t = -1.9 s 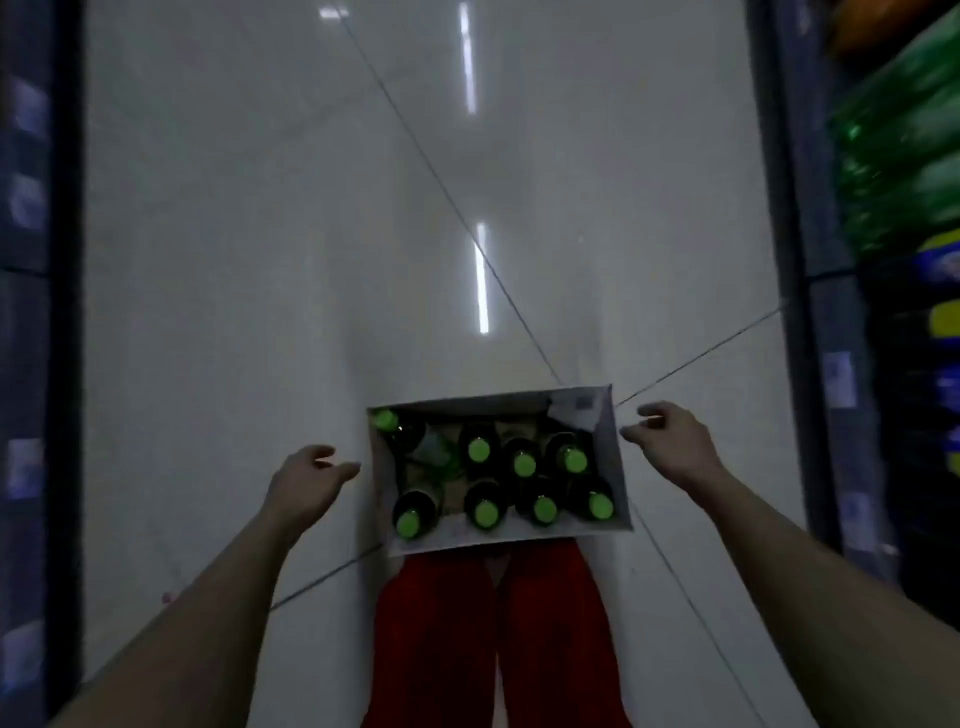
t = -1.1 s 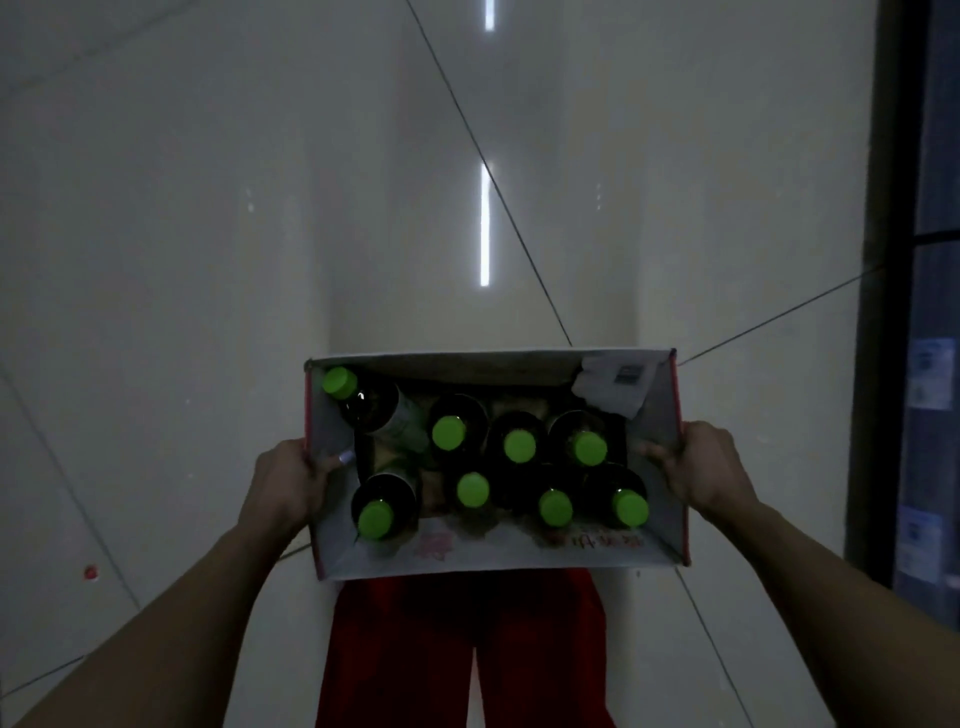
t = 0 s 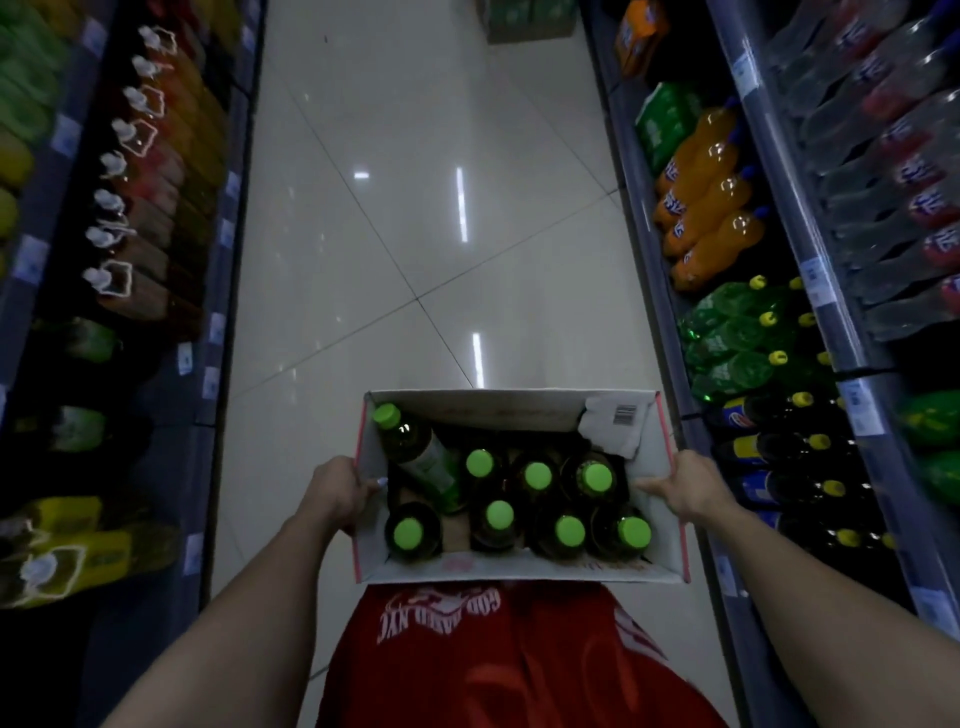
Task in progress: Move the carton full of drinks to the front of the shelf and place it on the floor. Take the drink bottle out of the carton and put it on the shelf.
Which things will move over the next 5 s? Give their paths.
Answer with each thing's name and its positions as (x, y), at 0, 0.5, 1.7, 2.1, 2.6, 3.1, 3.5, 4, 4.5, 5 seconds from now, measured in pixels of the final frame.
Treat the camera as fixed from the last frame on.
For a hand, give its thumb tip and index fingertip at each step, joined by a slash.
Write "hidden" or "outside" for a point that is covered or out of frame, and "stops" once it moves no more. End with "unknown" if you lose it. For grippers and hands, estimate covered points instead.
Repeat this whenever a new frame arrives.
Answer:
open white cardboard carton: (521, 486) (471, 339) outside outside outside outside (534, 16) (528, 88) (533, 82) (538, 59)
green tea bottle: (483, 470) (483, 470) (483, 470) (483, 470) (483, 470) (483, 470) (483, 470) (483, 470) (483, 470) (535, 80)
green tea bottle: (534, 477) (534, 477) (534, 477) (534, 477) (534, 477) (534, 477) (534, 477) (534, 477) (534, 477) (531, 93)
left hand: (387, 476)/(360, 486) (348, 311)/(326, 314) outside outside outside outside outside (528, 56)/(525, 57) (535, 52)/(539, 52) (525, 80)/(550, 87)
right hand: (633, 484)/(660, 488) (583, 344)/(609, 356) outside outside outside outside (543, 55)/(538, 69) (534, 123)/(530, 135) (544, 122)/(550, 135) (525, 88)/(543, 93)

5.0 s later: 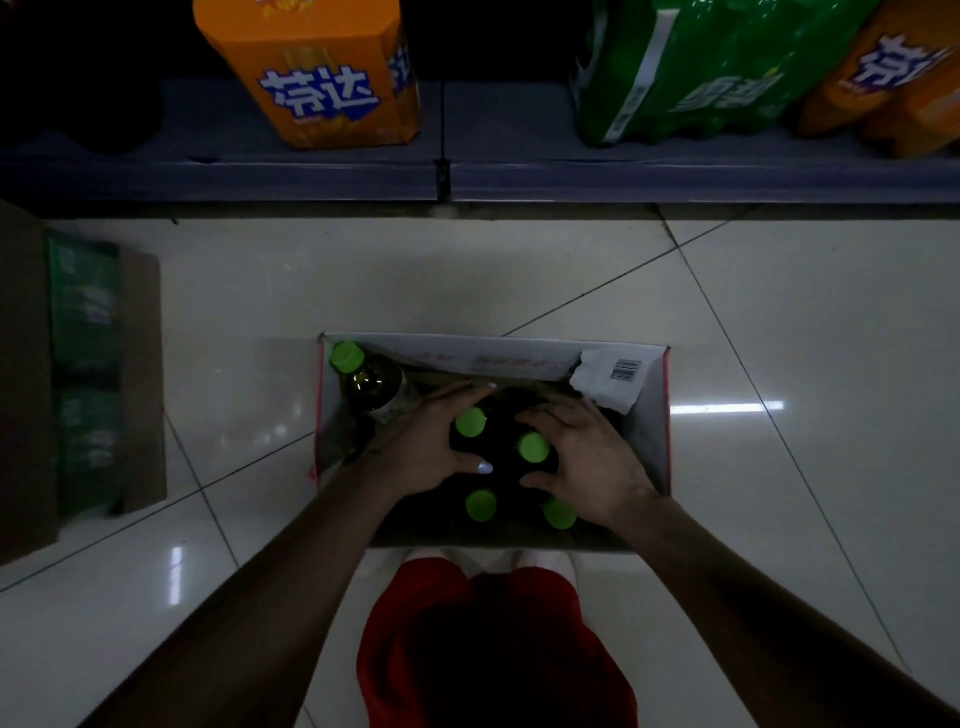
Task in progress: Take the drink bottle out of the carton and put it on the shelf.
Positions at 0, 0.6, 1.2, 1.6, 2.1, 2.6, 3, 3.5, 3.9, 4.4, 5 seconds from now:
green tea bottle: (473, 431) (460, 385) hidden hidden hidden hidden hidden hidden hidden hidden hidden
green tea bottle: (530, 449) (560, 401) hidden hidden hidden hidden hidden hidden hidden hidden hidden
left hand: (488, 469)/(492, 380) (530, 383)/(501, 309) unknown
right hand: (517, 473)/(513, 405) (556, 399)/(547, 338) unknown

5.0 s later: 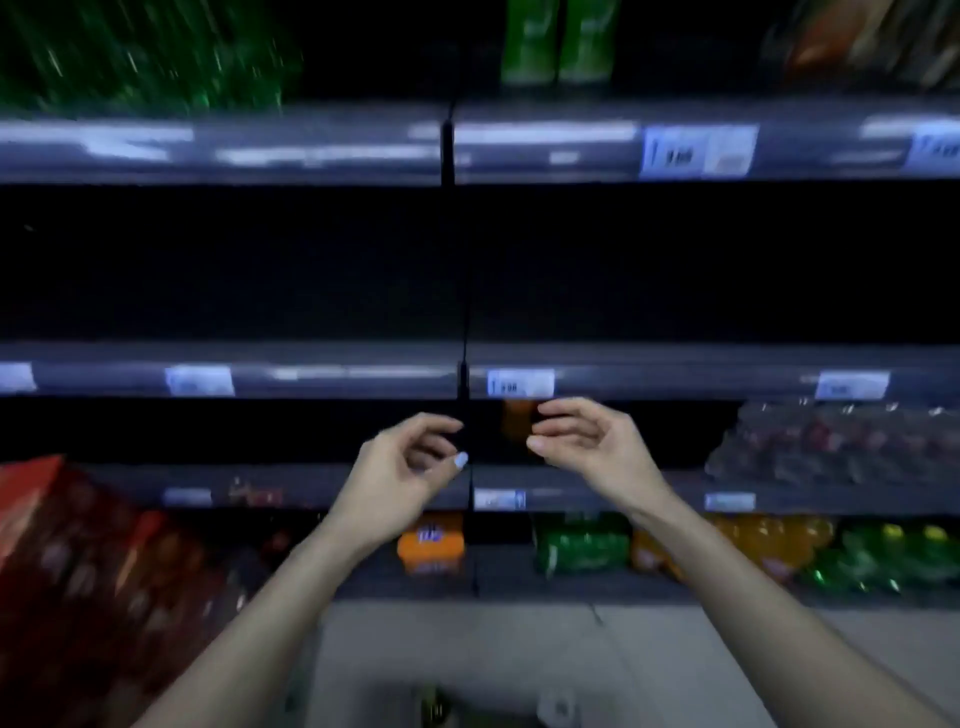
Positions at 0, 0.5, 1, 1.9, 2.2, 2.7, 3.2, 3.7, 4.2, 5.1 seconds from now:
green tea bottle: (435, 708) (435, 708) (450, 722) outside outside (456, 715) (446, 495) outside outside outside
green tea bottle: hidden outside outside outside outside outside (525, 511) (798, 15) outside outside
left hand: (465, 465)/(469, 435) (444, 717)/(443, 690) (445, 727)/(434, 688) outside/(451, 726) outside/(472, 715) (473, 709)/(471, 682) (477, 445)/(486, 411) outside outside outside
right hand: (530, 452)/(536, 419) outside/(527, 708) outside outside outside (489, 725)/(494, 698) (534, 430)/(524, 425) outside outside outside

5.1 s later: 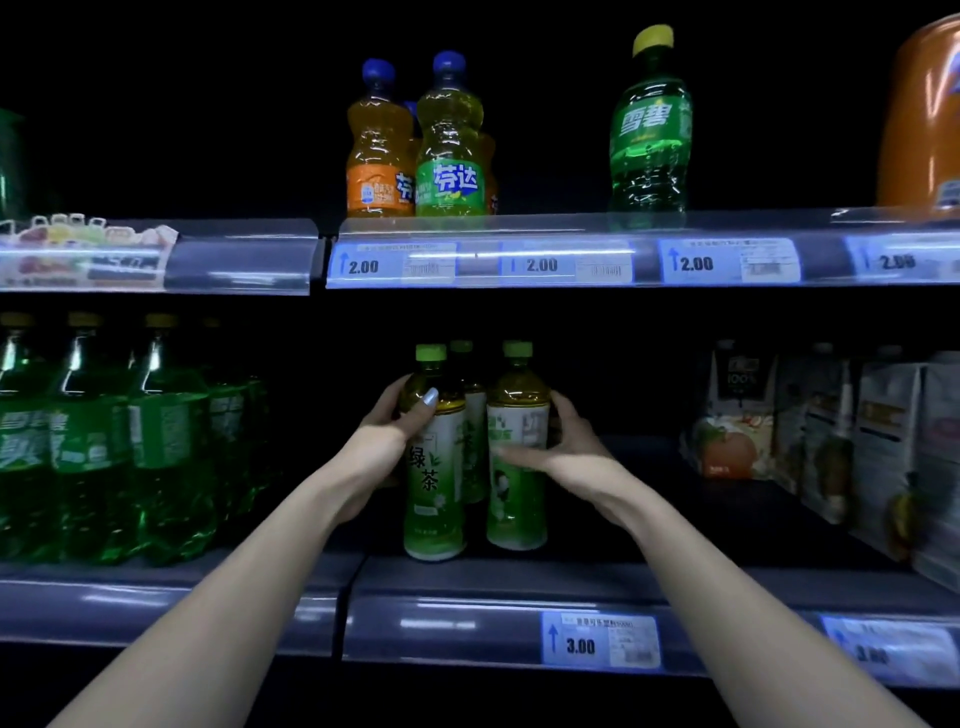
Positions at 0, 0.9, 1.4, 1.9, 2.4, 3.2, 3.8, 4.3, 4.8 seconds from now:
green tea bottle: (434, 456) (433, 451) (447, 442) (456, 439) (464, 431) stops
left hand: (438, 393)/(429, 370) (453, 467)/(431, 402) (471, 489)/(422, 399) (487, 483)/(429, 394) (416, 536)/(400, 481) outside unknown
right hand: (485, 457)/(536, 391) (493, 514)/(521, 458) (499, 503)/(522, 461) (503, 503)/(525, 461) (484, 536)/(523, 473) outside unknown

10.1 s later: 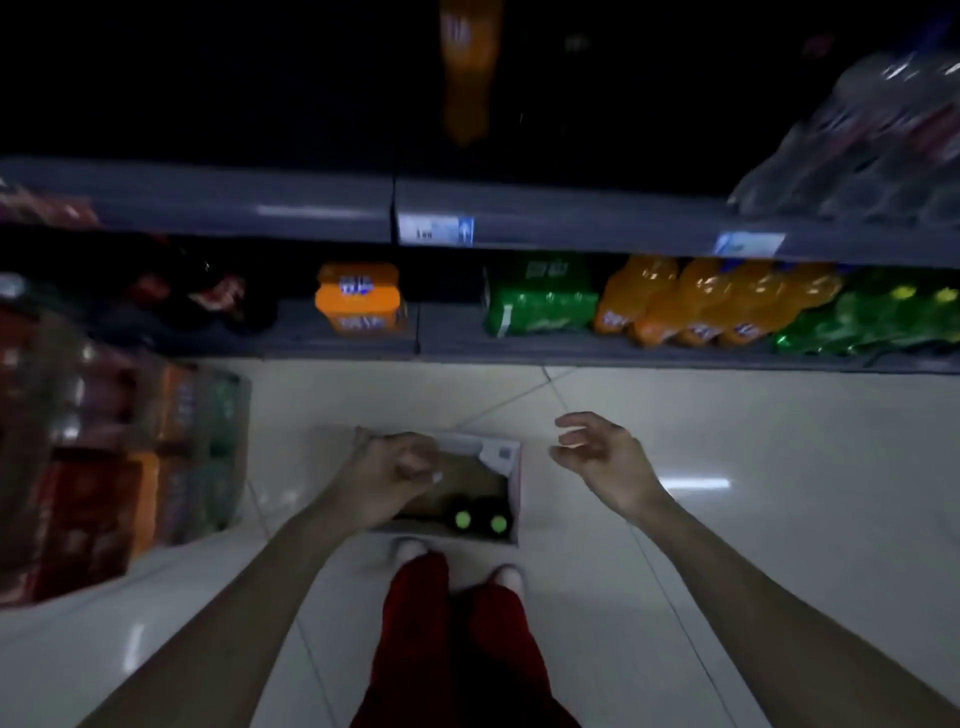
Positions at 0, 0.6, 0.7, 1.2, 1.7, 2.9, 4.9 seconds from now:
green tea bottle: (461, 513) (460, 517) (462, 513) (452, 485) (436, 443) hidden hidden
green tea bottle: (495, 516) (494, 521) (493, 515) (488, 484) (483, 446) hidden hidden
left hand: (437, 482)/(442, 460) (463, 537)/(457, 492) (470, 531)/(467, 488) (466, 480)/(466, 469) (458, 418)/(457, 409) unknown
right hand: (548, 456)/(551, 433) (485, 536)/(487, 499) (488, 532)/(488, 496) (476, 471)/(483, 465) (475, 410)/(479, 409) unknown

